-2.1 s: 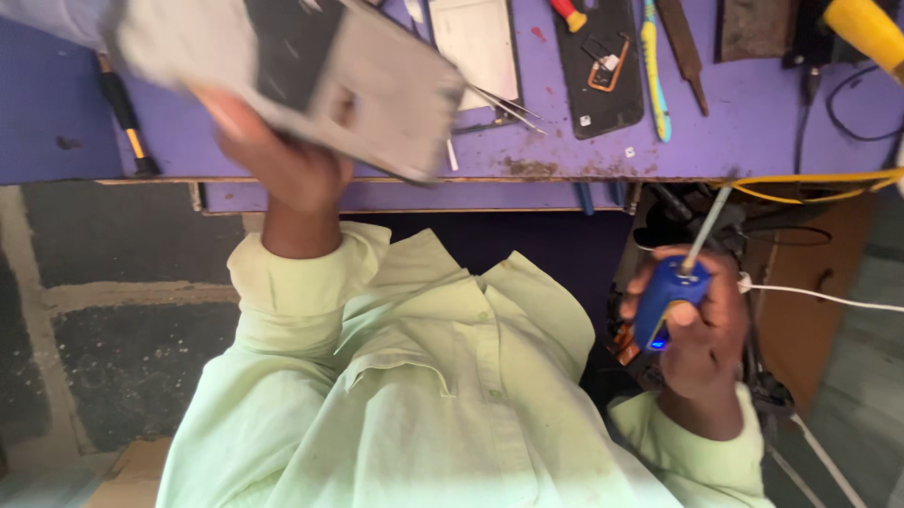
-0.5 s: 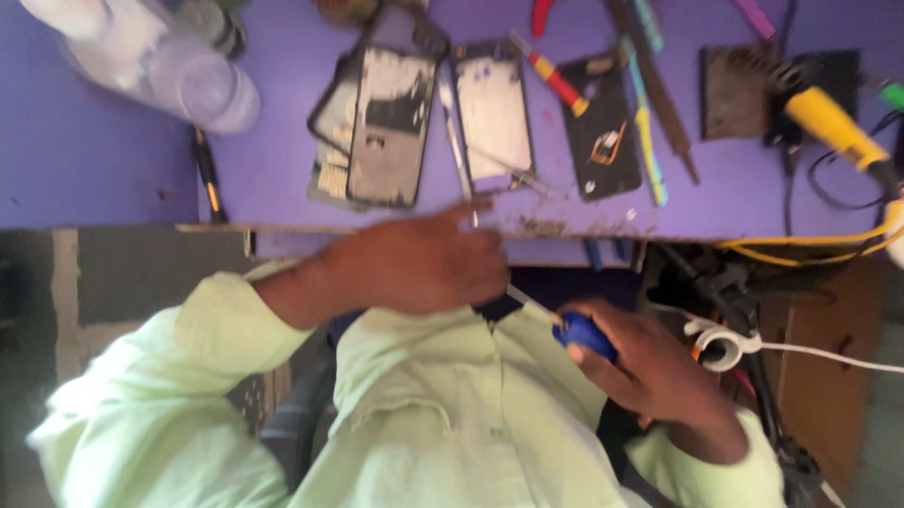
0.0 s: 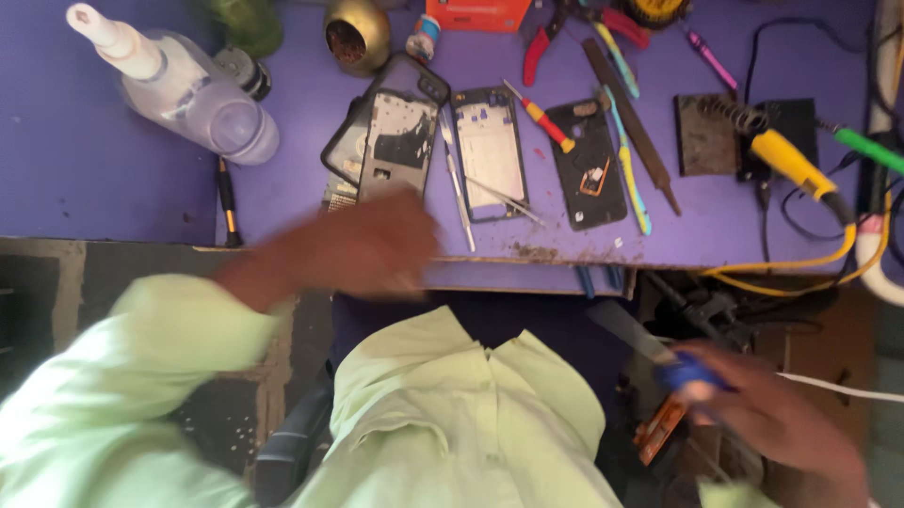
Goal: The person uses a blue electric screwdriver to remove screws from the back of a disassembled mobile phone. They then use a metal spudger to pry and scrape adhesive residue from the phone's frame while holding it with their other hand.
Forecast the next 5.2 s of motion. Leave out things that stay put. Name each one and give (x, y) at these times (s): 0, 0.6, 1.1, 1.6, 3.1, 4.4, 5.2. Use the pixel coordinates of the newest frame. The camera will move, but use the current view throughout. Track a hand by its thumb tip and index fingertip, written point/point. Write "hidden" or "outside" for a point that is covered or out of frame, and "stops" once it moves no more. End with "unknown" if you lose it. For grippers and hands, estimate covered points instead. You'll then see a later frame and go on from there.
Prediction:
disassembled phone frame: (398, 148) (398, 148) (398, 148) (398, 148) (338, 202) (231, 296) (295, 246)
blue electric screwdriver: (692, 378) (613, 339) (573, 330) (544, 304) (517, 305) (310, 195) (292, 160)
left hand: (425, 298)/(428, 271) (391, 337)/(349, 340) (447, 328)/(427, 321) (448, 276)/(447, 270) (288, 229)/(376, 182) (200, 344)/(298, 247) (248, 267)/(349, 202)
right hand: (675, 411)/(648, 367) (618, 329)/(582, 312) (594, 343)/(556, 279) (550, 344)/(533, 250) (521, 338)/(506, 253) (303, 216)/(282, 157) (319, 146)/(302, 86)

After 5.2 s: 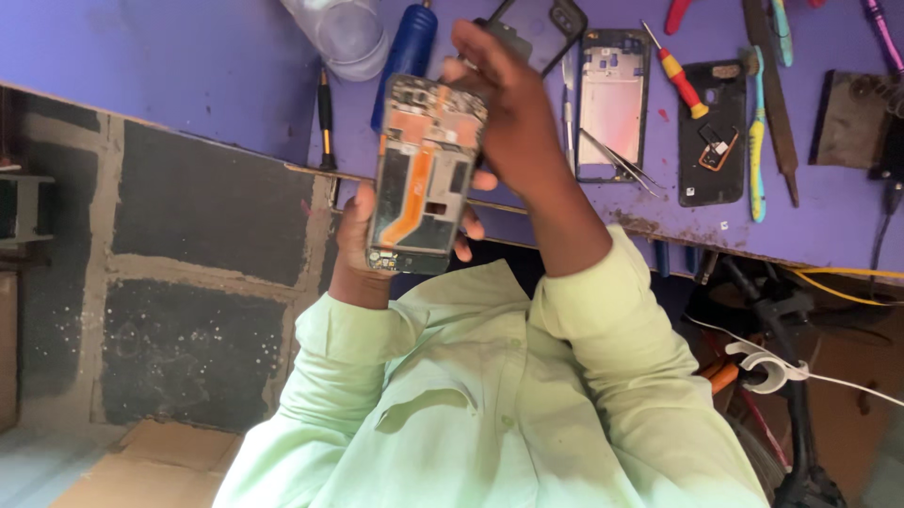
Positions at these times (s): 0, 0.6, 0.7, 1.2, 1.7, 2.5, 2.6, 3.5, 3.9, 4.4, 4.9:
disassembled phone frame: (427, 175) (511, 223) (511, 226) (514, 227) (502, 219) (509, 223) (516, 225) (618, 231) (631, 238) (639, 273) (634, 285)
silver metal spudger: (569, 113) (569, 113) (569, 113) (569, 113) (569, 113) (558, 119) (558, 122) (682, 262) (696, 256) (661, 228) (653, 229)
left hand: (360, 187)/(460, 143) (472, 232)/(536, 179) (471, 234)/(538, 182) (468, 233)/(541, 196) (447, 200)/(531, 197) (487, 201)/(498, 173) (491, 198)/(509, 171) (579, 184)/(631, 164) (594, 173)/(659, 164) (612, 201)/(678, 206) (611, 211)/(672, 226)
right hand: (447, 75)/(446, 5) (541, 162)/(534, 148) (542, 164)/(535, 151) (626, 155)/(594, 152) (641, 209)/(654, 199) (548, 124)/(563, 125) (549, 122)/(567, 123) (679, 270)/(708, 251) (676, 265)/(692, 255) (656, 235)/(673, 224) (655, 257)/(668, 235)

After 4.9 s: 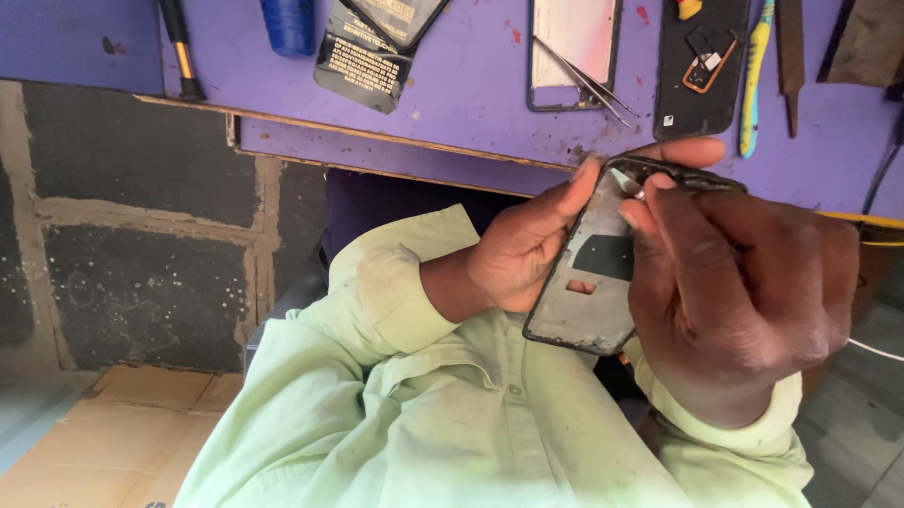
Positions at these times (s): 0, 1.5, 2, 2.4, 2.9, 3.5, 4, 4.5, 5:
disassembled phone frame: (614, 254) (622, 267) (624, 268) (625, 271) (625, 275) (622, 275) (626, 275) (627, 272) (621, 277)
silver metal spudger: (638, 192) outside outside (864, 275) (886, 274) (834, 277) (849, 283) (865, 277) (830, 275)
left hand: (584, 158)/(672, 172) (588, 173)/(669, 172) (596, 180)/(667, 183) (593, 183)/(668, 190) (605, 187)/(678, 194) (602, 189)/(680, 193) (604, 186)/(677, 193) (607, 187)/(676, 196) (603, 188)/(671, 200)
right hand: (643, 222)/(663, 193) (663, 214)/(703, 198) (660, 215)/(702, 206) (666, 231)/(691, 215) (669, 229)/(699, 218) (675, 255)/(689, 227) (667, 245)/(689, 222) (673, 235)/(699, 214) (673, 240)/(690, 224)

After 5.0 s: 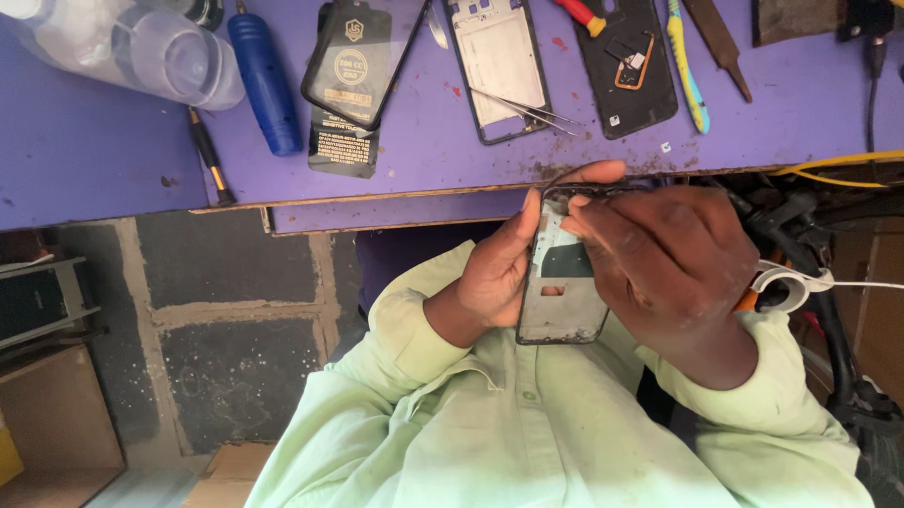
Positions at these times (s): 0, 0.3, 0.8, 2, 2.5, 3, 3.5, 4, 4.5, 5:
silver metal spudger: (566, 209) (563, 213) (565, 209) (564, 227) (575, 219) (566, 231) (570, 225) (579, 214) (578, 235) (584, 230)
left hand: (529, 190)/(601, 184) (528, 194)/(601, 186) (529, 193)/(598, 187) (530, 197)/(598, 181) (538, 198)/(602, 196) (536, 199)/(601, 197) (537, 202)/(603, 195) (539, 206)/(606, 199) (540, 198)/(613, 190) (545, 206)/(614, 206)
right hand: (595, 218)/(584, 200) (591, 232)/(582, 205) (594, 220)/(584, 198) (598, 237)/(574, 210) (593, 222)/(596, 209) (593, 233)/(583, 220) (604, 237)/(585, 214) (593, 231)/(600, 210) (588, 243)/(598, 233) (596, 238)/(599, 222)

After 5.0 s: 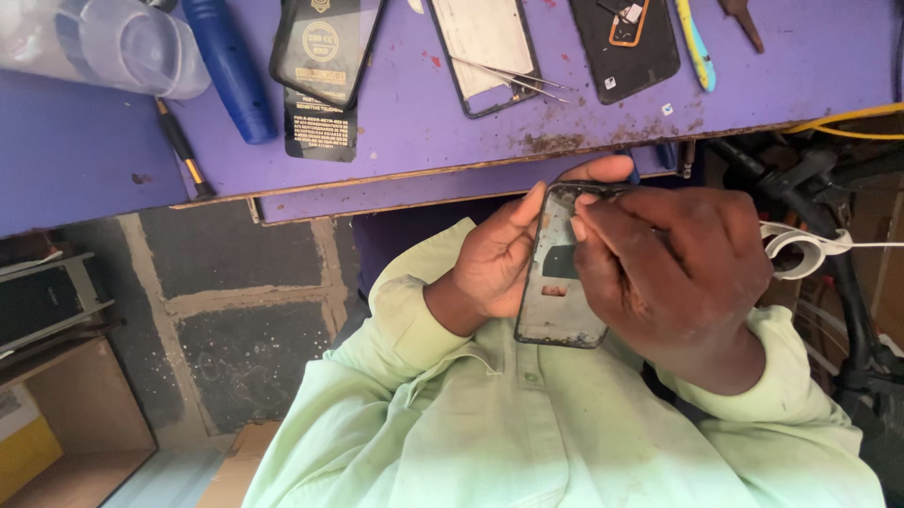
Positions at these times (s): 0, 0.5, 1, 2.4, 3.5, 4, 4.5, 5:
disassembled phone frame: (571, 262) (570, 260) (572, 256) (575, 254) (581, 255) (584, 253) stops
silver metal spudger: (575, 210) (572, 205) (572, 209) (785, 286) (644, 279) (650, 283) (657, 279) (662, 268)
left hand: (536, 184)/(612, 180) (536, 184)/(609, 178) (536, 189)/(609, 178) (516, 159)/(607, 149) (524, 159)/(622, 165) (529, 165)/(621, 172) (533, 167)/(629, 168) (541, 177)/(631, 177)
right hand: (589, 218)/(590, 201) (585, 213)/(587, 197) (592, 213)/(586, 197) (825, 312)/(841, 293) (616, 263)/(638, 253) (608, 251)/(631, 235) (607, 244)/(625, 231) (623, 249)/(637, 228)

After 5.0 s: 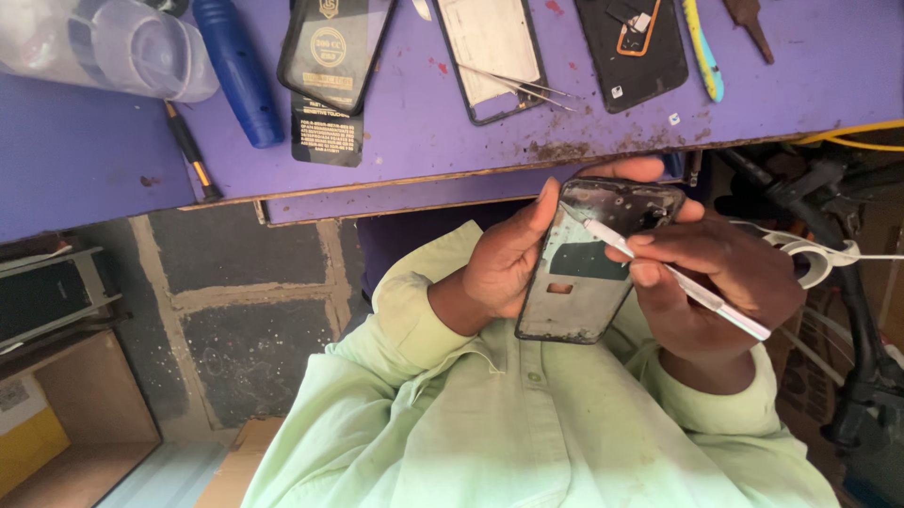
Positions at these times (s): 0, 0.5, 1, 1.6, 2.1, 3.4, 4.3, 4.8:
disassembled phone frame: (596, 260) (596, 259) (594, 260) (588, 251) (502, 203) (487, 183) (478, 100) (485, 94)
silver metal spudger: (668, 275) (665, 276) (663, 275) (688, 278) (729, 234) (609, 186) stops
purple workbench drawer: (466, 192) (466, 192) (466, 192) (466, 192) (466, 192) (563, 215) (590, 237) (590, 237)
left hand: (546, 181)/(638, 183) (545, 182)/(637, 182) (544, 178)/(635, 183) (526, 168)/(617, 162) (429, 129)/(508, 99) (413, 117)/(492, 79) (395, 24)/outside (396, 29)/outside
right hand: (629, 256)/(643, 234) (624, 258)/(642, 246) (626, 260)/(640, 245) (668, 274)/(669, 238) (703, 195)/(729, 197) (616, 267)/(587, 262) (529, 335)/(492, 305) (579, 315)/(550, 274)

